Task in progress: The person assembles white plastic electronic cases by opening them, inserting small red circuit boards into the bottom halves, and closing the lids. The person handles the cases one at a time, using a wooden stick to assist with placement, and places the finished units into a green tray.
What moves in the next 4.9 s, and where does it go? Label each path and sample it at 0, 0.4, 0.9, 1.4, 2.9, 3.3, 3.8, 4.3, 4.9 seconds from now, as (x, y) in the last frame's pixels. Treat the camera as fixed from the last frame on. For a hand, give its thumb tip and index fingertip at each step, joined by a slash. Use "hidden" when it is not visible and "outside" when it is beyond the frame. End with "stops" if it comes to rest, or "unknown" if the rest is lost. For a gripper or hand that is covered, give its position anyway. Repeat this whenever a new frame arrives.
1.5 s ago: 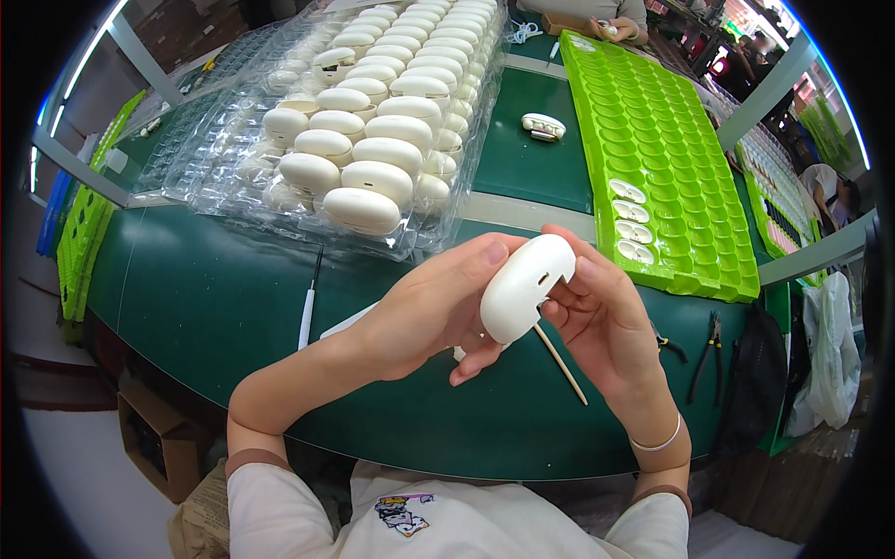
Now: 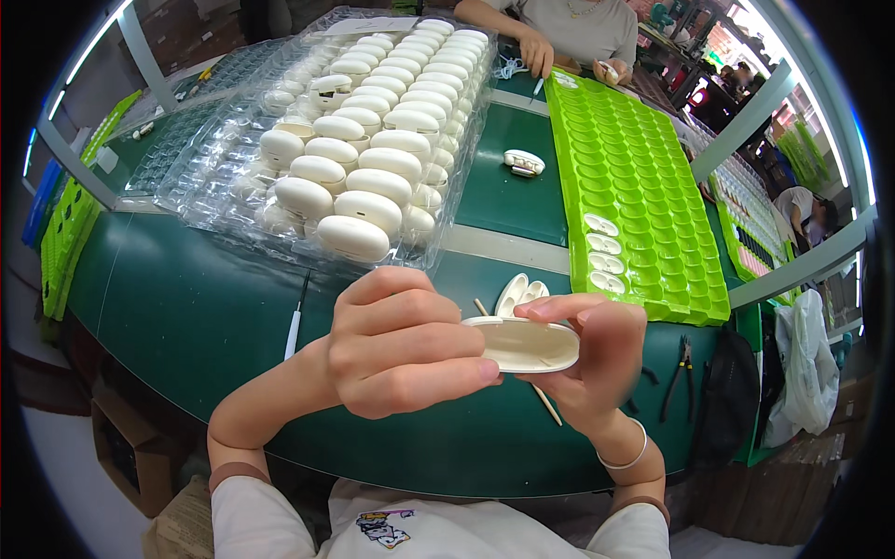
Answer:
white hollow case shell: (519, 345) (516, 350) (510, 348) (497, 340) (146, 169) (202, 141) (237, 107) hidden hidden
left hand: (490, 370)/(487, 364) (485, 371)/(470, 376) (480, 329)/(484, 300) (480, 330)/(489, 298) (148, 179)/(143, 165) (196, 147)/(198, 135) (232, 113)/(235, 100) (225, 117)/(236, 106) (240, 124)/(254, 102)
right hand: (510, 373)/(576, 318) (513, 380)/(588, 330) (507, 378)/(579, 334) (497, 371)/(559, 314) (395, 481)/(358, 451) (413, 481)/(382, 455) (404, 489)/(371, 459) (389, 486)/(345, 458) (374, 488)/(347, 453)

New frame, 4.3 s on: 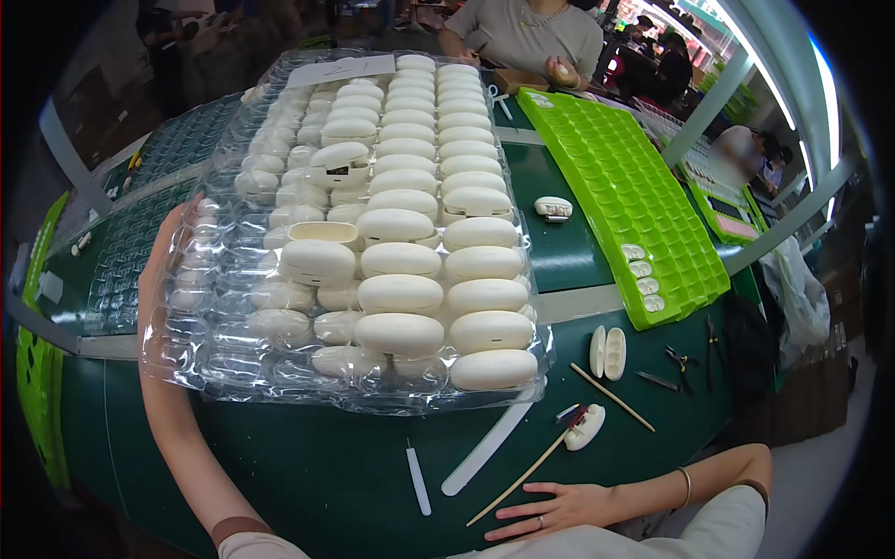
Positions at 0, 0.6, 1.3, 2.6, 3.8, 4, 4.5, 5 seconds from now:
white oval case with hinged lid: (317, 261) (317, 261) (618, 408) (617, 400) (631, 435) (627, 437) (602, 479) (617, 468)
left hand: (195, 219)/(202, 198) (235, 232)/(245, 196) (644, 431)/(676, 409) (633, 440)/(656, 429) (640, 467)/(653, 451) (636, 466)/(642, 450) (583, 490)/(582, 482) (585, 504)/(586, 493)
right hand: (545, 547)/(502, 547) (535, 555)/(498, 542) (677, 395)/(625, 383) (661, 434)/(659, 335) (656, 467)/(654, 381) (658, 462)/(639, 382) (594, 500)/(569, 473) (597, 515)/(574, 488)

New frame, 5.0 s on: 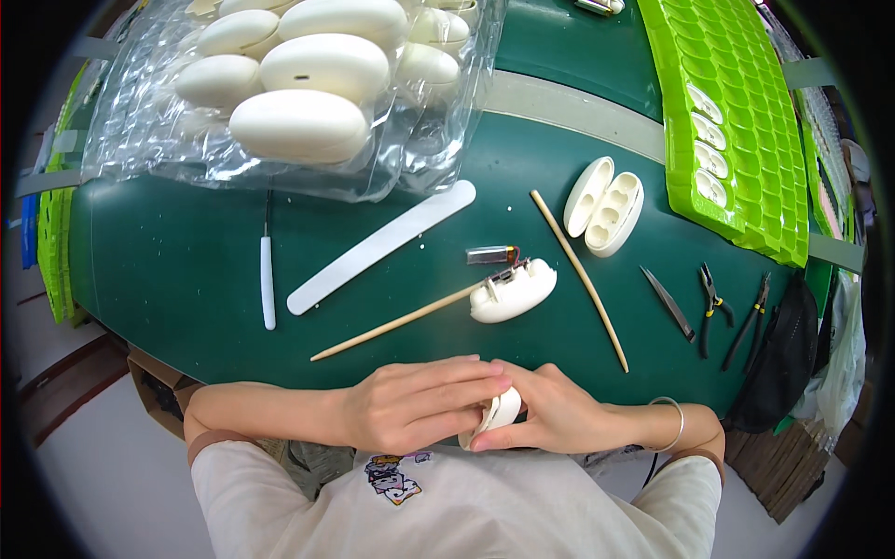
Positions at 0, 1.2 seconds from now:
white oval case with hinged lid: (494, 414) (494, 387)
left hand: (469, 420)/(478, 404) (472, 401)/(474, 386)
right hand: (473, 446)/(476, 386) (475, 420)/(480, 368)

